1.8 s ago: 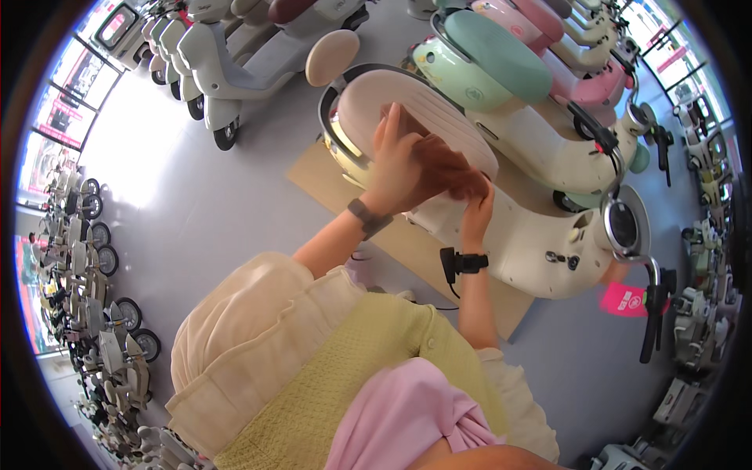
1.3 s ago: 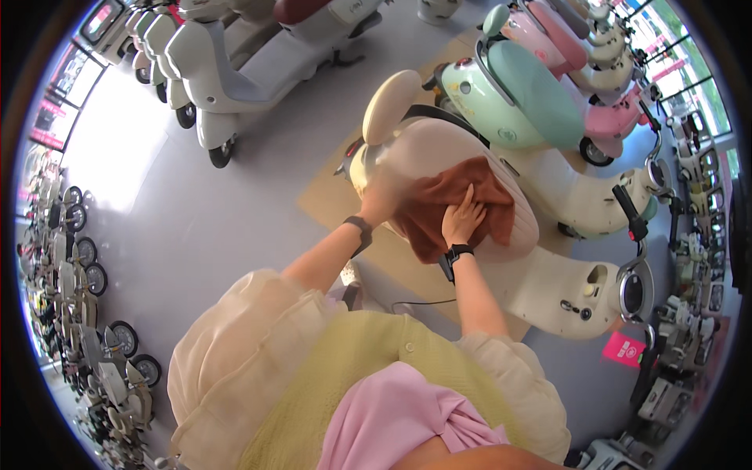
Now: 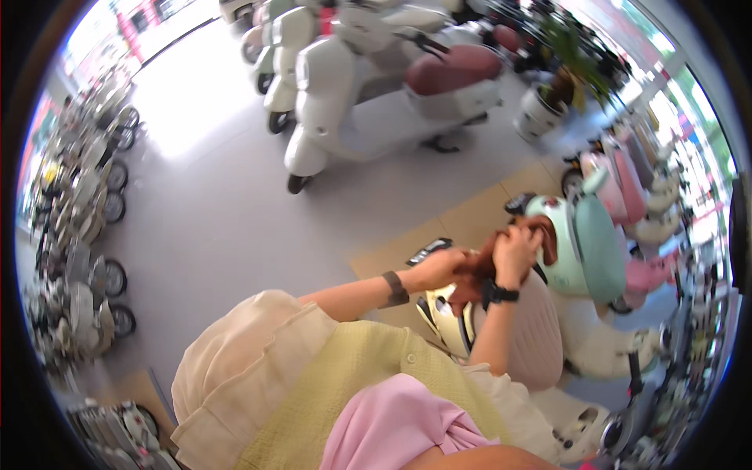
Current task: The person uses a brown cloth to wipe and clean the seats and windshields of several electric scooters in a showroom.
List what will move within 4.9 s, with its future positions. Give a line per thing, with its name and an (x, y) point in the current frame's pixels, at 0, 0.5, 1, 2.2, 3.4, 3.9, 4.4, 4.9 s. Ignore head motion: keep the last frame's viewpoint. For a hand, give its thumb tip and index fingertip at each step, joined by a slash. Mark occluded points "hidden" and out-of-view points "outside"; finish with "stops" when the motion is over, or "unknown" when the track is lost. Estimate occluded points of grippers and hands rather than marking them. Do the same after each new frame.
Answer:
brown cloth: (488, 258) (464, 247) (320, 245) (517, 323) (288, 331) (181, 404) (143, 392) (144, 429)
left hand: (464, 273)/(472, 260) (404, 256)/(408, 246) (329, 258)/(329, 250) (516, 344)/(524, 337) (265, 350)/(258, 340) (168, 394)/(164, 386) (133, 401)/(129, 396) (153, 442)/(151, 442)
right hand: (508, 232)/(512, 228) (453, 226)/(455, 222) (393, 245)/(396, 233) (538, 375)/(551, 362) (330, 319)/(330, 317) (186, 391)/(178, 385) (135, 373)/(132, 373) (137, 418)/(132, 419)

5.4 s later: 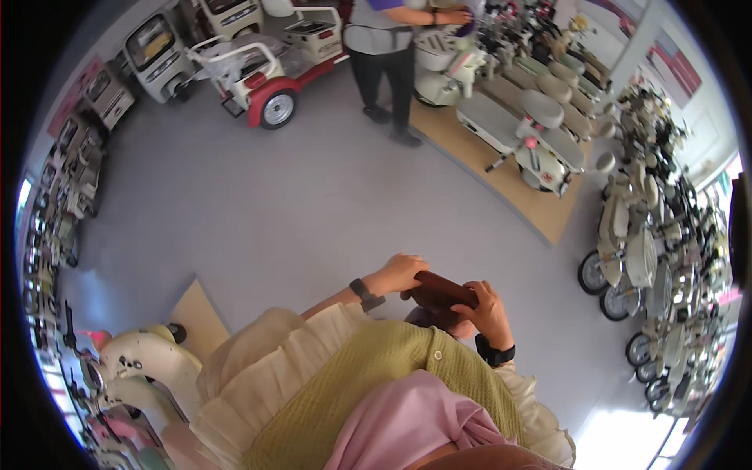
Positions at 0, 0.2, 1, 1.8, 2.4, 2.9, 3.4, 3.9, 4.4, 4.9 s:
brown cloth: (441, 297) (416, 260) (283, 120) (272, 67) (286, 34) (285, 7) outside (281, 7) (285, 3) outside
left hand: (422, 278)/(420, 272) (391, 254)/(389, 250) (252, 138)/(253, 127) (245, 68)/(248, 60) (263, 37)/(261, 39) (270, 9)/(266, 7) (284, 0)/outside (266, 6)/(265, 6) (276, 6)/(273, 4) (278, 1)/outside
right hand: (457, 303)/(469, 285) (432, 253)/(433, 241) (318, 105)/(314, 101) (307, 64)/(310, 64) (314, 22)/(312, 22) outside outside (278, 0)/outside outside outside

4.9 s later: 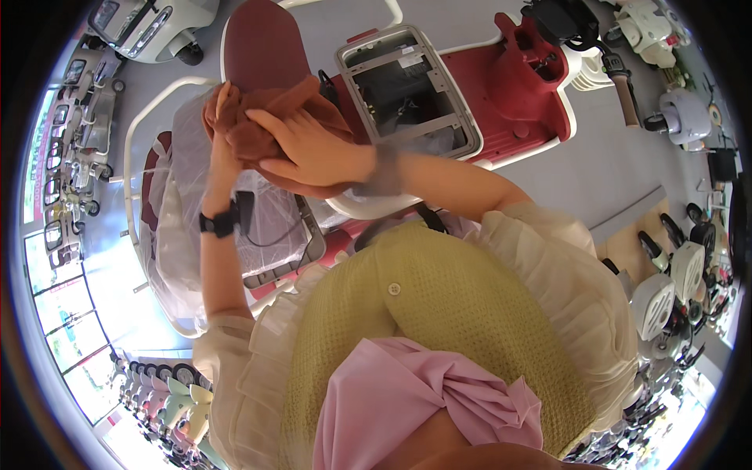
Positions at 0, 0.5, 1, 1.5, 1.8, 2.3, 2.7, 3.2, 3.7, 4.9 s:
brown cloth: (280, 129) (262, 95) (254, 78) (273, 129) (294, 155) (289, 159) (279, 130) (264, 85) (300, 159) (633, 125)
left hand: (255, 119)/(242, 87) (233, 53)/(232, 31) (235, 42)/(230, 28) (246, 101)/(237, 74) (275, 146)/(250, 122) (278, 161)/(267, 128) (255, 103)/(246, 71) (239, 57)/(227, 42) (292, 164)/(266, 140) (627, 134)/(640, 114)
right hand: (268, 165)/(254, 114) (236, 101)/(252, 47) (239, 82)/(264, 32) (276, 148)/(279, 89) (314, 193)/(306, 146) (309, 172)/(299, 129) (273, 111)/(275, 66) (249, 59)/(263, 25) (319, 163)/(315, 117) (631, 128)/(646, 109)

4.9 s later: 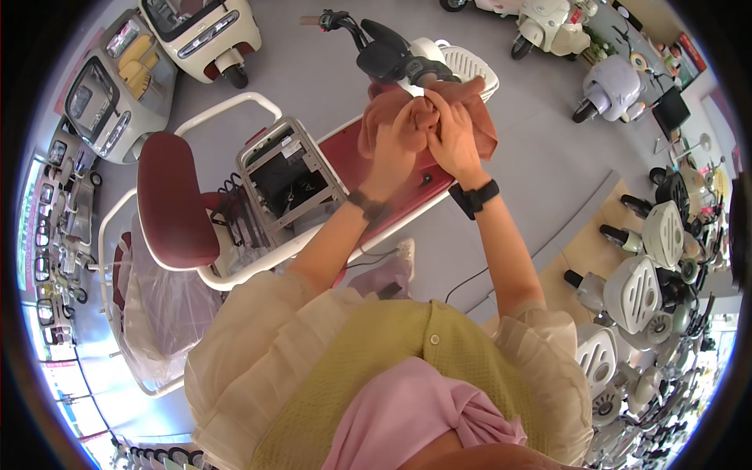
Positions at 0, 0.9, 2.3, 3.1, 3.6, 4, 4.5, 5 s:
brown cloth: (425, 117) (423, 85) (386, 81) (427, 86) (472, 135) (522, 95) (473, 79) (432, 54)
left hand: (422, 132)/(422, 101) (438, 78)/(423, 77) (395, 57)/(387, 45) (447, 103)/(438, 82) (481, 131)/(478, 114) (522, 85)/(518, 64) (434, 58)/(419, 47) (399, 40)/(391, 44)
right hand: (433, 122)/(432, 91) (435, 116)/(438, 85) (423, 104)/(412, 99) (452, 98)/(449, 76) (520, 143)/(503, 131) (544, 103)/(534, 99) (522, 90)/(511, 78) (466, 41)/(456, 38)

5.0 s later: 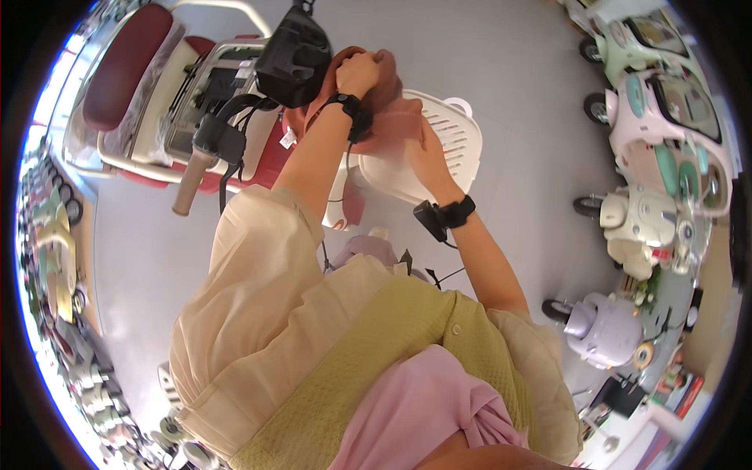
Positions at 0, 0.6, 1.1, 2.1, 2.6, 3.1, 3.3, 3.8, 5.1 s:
brown cloth: (370, 106) (354, 118) (371, 90) (329, 120) (340, 140) (329, 115) (325, 119) (339, 103) (344, 166)
left hand: (379, 56)/(375, 55) (363, 122)/(338, 105) (323, 128)/(289, 132) (307, 108)/(284, 104) (314, 149)/(293, 140) (358, 107)/(329, 82) (355, 86)/(337, 73) (371, 53)/(358, 50) (337, 184)/(315, 169)
right hand: (405, 130)/(402, 116) (366, 121)/(368, 89) (412, 29)/(397, 37) (331, 99)/(337, 98) (347, 159)/(341, 155) (346, 95)/(343, 78) (348, 81)/(349, 75) (359, 79)/(356, 75) (361, 174)/(360, 172)

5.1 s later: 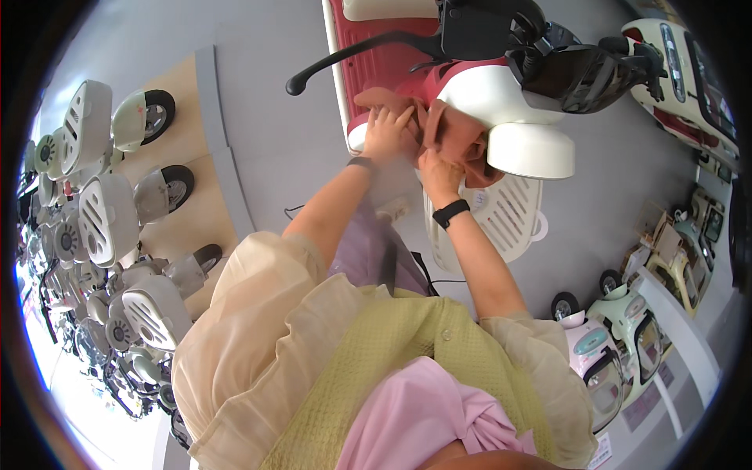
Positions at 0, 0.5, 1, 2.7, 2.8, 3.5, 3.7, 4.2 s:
brown cloth: (432, 135) (406, 138) (424, 215) (488, 185) (485, 183) (525, 180) (525, 179) (504, 152)
left hand: (407, 136)/(414, 103) (358, 142)/(356, 118) (406, 171)/(417, 155) (463, 187)/(484, 164) (459, 188)/(480, 166) (483, 186)/(511, 171) (507, 170)/(534, 157) (486, 162)/(518, 158)
right hand: (432, 159)/(433, 155) (383, 142)/(375, 122) (461, 209)/(460, 197) (499, 187)/(522, 174) (490, 188)/(511, 170) (548, 183)/(568, 182) (554, 159)/(577, 162) (512, 151)/(516, 141)

